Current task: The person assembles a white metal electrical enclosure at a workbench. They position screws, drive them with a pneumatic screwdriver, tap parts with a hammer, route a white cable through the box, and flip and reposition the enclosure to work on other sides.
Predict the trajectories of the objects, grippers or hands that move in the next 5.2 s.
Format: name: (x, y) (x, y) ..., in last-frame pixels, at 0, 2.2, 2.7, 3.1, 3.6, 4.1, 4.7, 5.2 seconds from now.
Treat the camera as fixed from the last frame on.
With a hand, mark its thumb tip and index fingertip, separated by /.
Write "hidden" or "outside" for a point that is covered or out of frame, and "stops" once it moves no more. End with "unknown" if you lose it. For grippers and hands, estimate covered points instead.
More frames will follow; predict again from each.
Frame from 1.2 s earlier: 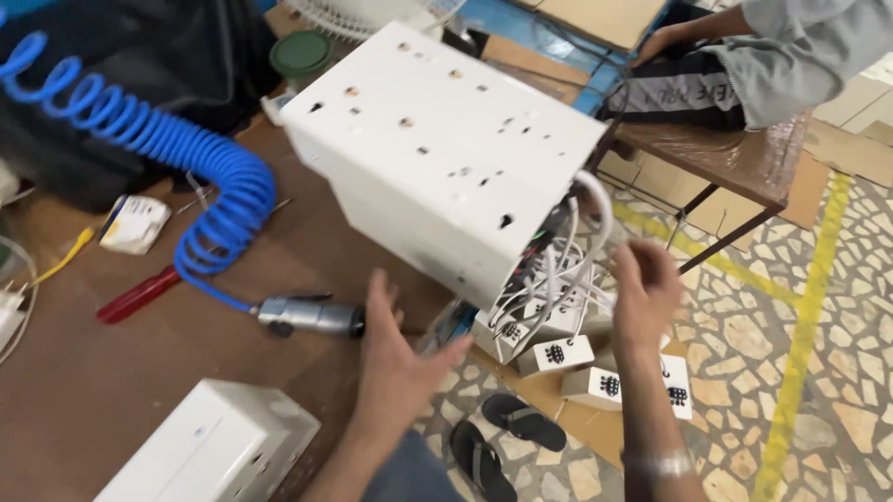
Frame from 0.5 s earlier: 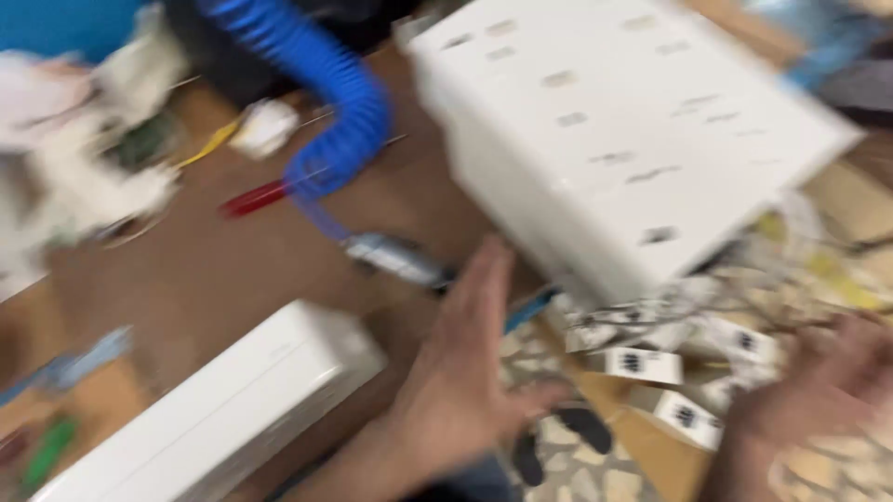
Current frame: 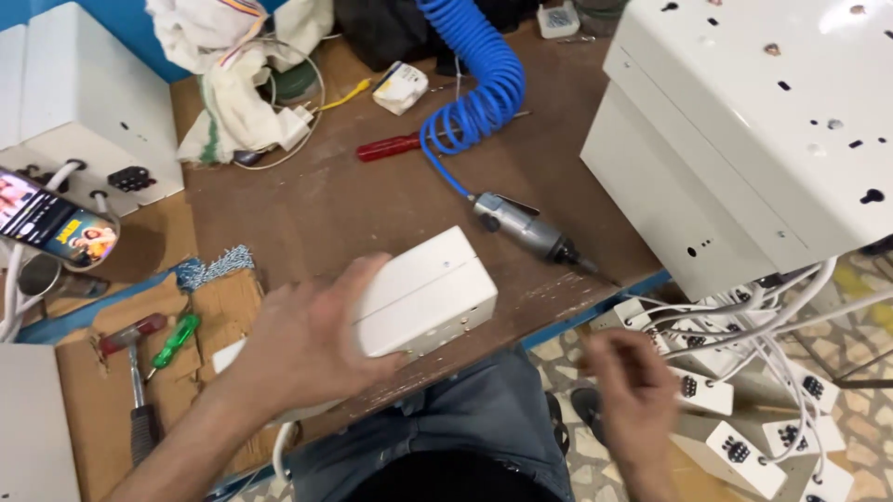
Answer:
white metal enclosure with cable: (370, 323) (890, 56) hidden hidden hidden hidden hidden hidden
white metal enclosure with cable: (31, 425) (31, 425) (31, 425) (31, 425) outside outside outside (14, 472)
right hand: (592, 348)/(591, 339) (882, 128)/outside outside (659, 272)/(668, 257) (329, 382)/(324, 356) (383, 374)/(386, 349) (385, 372)/(386, 346) (268, 420)/(257, 387)

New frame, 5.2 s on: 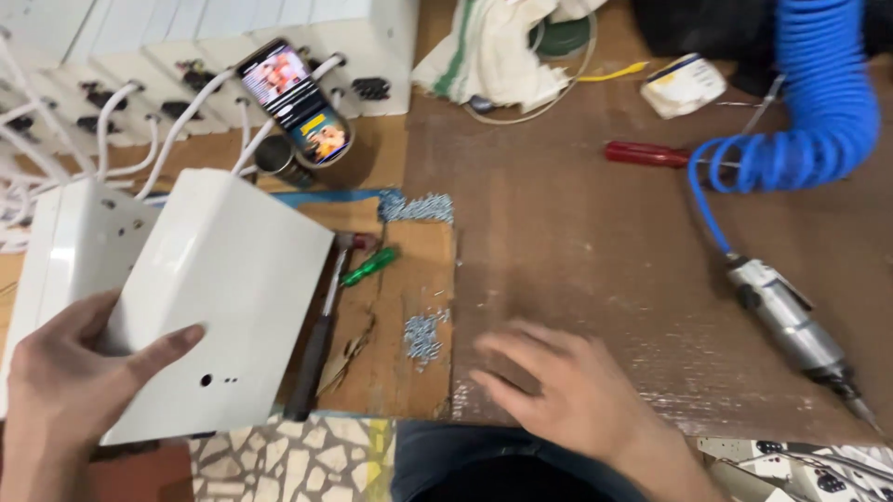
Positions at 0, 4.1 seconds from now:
white metal enclosure with cable: (216, 300) (675, 232)
left hand: (193, 338)/(138, 311) (439, 386)/(443, 377)
right hand: (481, 380)/(480, 342) (811, 331)/(853, 284)

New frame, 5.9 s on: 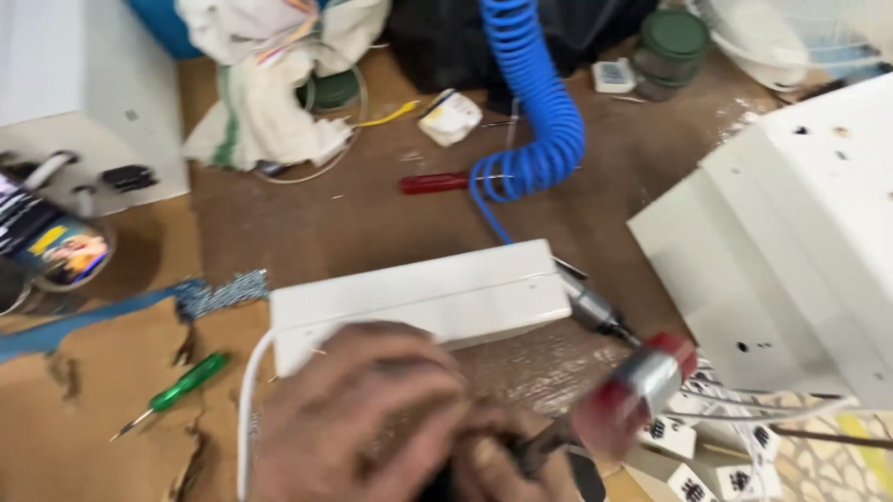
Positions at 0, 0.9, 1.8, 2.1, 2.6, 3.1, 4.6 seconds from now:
white metal enclosure with cable: (419, 304) (417, 318) (412, 319) (413, 317) (412, 315) (413, 314) (399, 314)
red-tipped hammer with black grip: (544, 446) (624, 365) (601, 356) (614, 355) (596, 461) (562, 414) (257, 466)
left hand: (460, 426)/(441, 375) (496, 349)/(447, 251) (492, 347)/(442, 255) (488, 349)/(444, 254) (483, 344)/(443, 255) (483, 345)/(443, 251) outside

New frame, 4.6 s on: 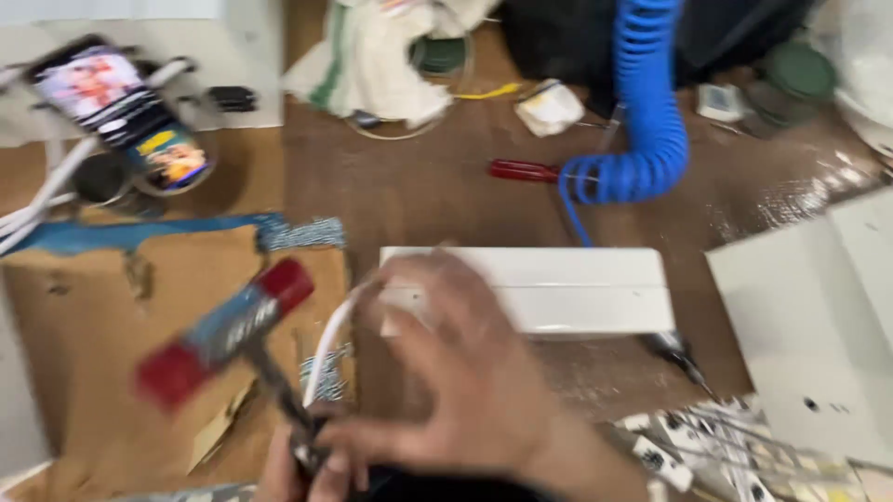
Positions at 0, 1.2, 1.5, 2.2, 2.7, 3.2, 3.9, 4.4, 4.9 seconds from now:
white metal enclosure with cable: (525, 291) (530, 301) (544, 288) (519, 292) (521, 293) (523, 288) (527, 289) (521, 281) (547, 288)
red-tipped hammer with black grip: (286, 404) (333, 384) (518, 429) (689, 460) (667, 457) (657, 398) (691, 407) (736, 280) (725, 288)
silver pneumatic screwdriver with blue coiled hose: (666, 344) (666, 344) (666, 344) (666, 344) (666, 344) (666, 344) (666, 344) (666, 344) (699, 374)
left hand: (346, 487)/(346, 469) (363, 420)/(366, 424) (471, 433)/(457, 425) (612, 343)/(575, 244) (607, 340)/(584, 238) (620, 326)/(586, 239) (619, 332)/(593, 242) (621, 320)/(589, 221) (498, 418)/(491, 401)
right hand: (341, 442)/(363, 309) (381, 364)/(392, 249) (506, 473)/(497, 379) (657, 444)/(632, 448) (642, 432)/(621, 442) (635, 410)/(622, 428) (651, 396)/(630, 421) (722, 302)/(740, 270) (653, 239)/(648, 225)

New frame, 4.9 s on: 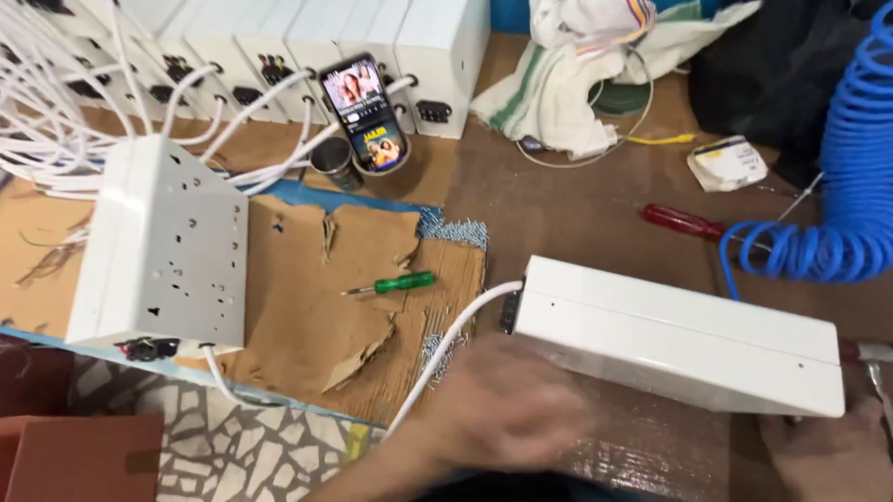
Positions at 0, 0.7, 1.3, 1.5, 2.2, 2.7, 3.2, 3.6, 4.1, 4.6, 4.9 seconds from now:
white metal enclosure with cable: (679, 339) (679, 339) (679, 339) (679, 339) (679, 339) (679, 339) (679, 339) (624, 304) (621, 295) (618, 293) (615, 288)
silver pneumatic screwdriver with blue coiled hose: (825, 455) outside outside outside outside outside outside outside outside outside outside
small silver screw: hidden hidden hidden hidden (655, 462) (667, 449) (741, 465) (768, 334) hidden hidden hidden
left hand: (578, 431)/(577, 411) (423, 327)/(427, 325) (397, 358)/(400, 347) (403, 352)/(404, 335) (635, 453)/(648, 446) (644, 447)/(655, 439) (723, 473)/(753, 431) (755, 349)/(783, 259) (747, 348)/(768, 246) (727, 338)/(767, 248) (718, 345)/(763, 240)
right hand: (781, 312)/(778, 297) outside outside outside outside outside outside outside outside outside outside

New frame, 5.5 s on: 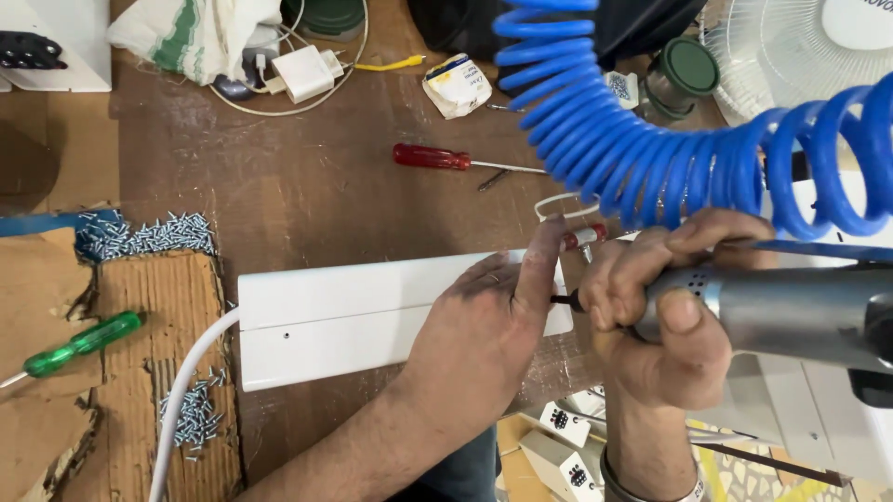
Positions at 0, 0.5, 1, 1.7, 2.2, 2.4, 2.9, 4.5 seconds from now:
white metal enclosure with cable: (405, 319) (407, 322) (404, 326) (410, 325) (411, 325) (410, 326) (408, 325) (461, 291)
silver pneumatic screwdriver with blue coiled hose: (770, 310) (778, 307) (771, 323) (755, 309) (751, 308) (746, 303) (738, 283) hidden
left hand: (521, 323)/(541, 215) (528, 316)/(545, 226) (521, 324)/(542, 229) (516, 332)/(542, 228) (513, 328)/(542, 229) (514, 330)/(544, 228) (515, 320)/(543, 225) (192, 371)/(182, 364)
right hand: (679, 304)/(679, 251) (669, 302)/(685, 234) (646, 309)/(698, 255) (615, 300)/(662, 240) (625, 300)/(678, 246) (618, 297)/(664, 244) (599, 289)/(644, 235) unknown

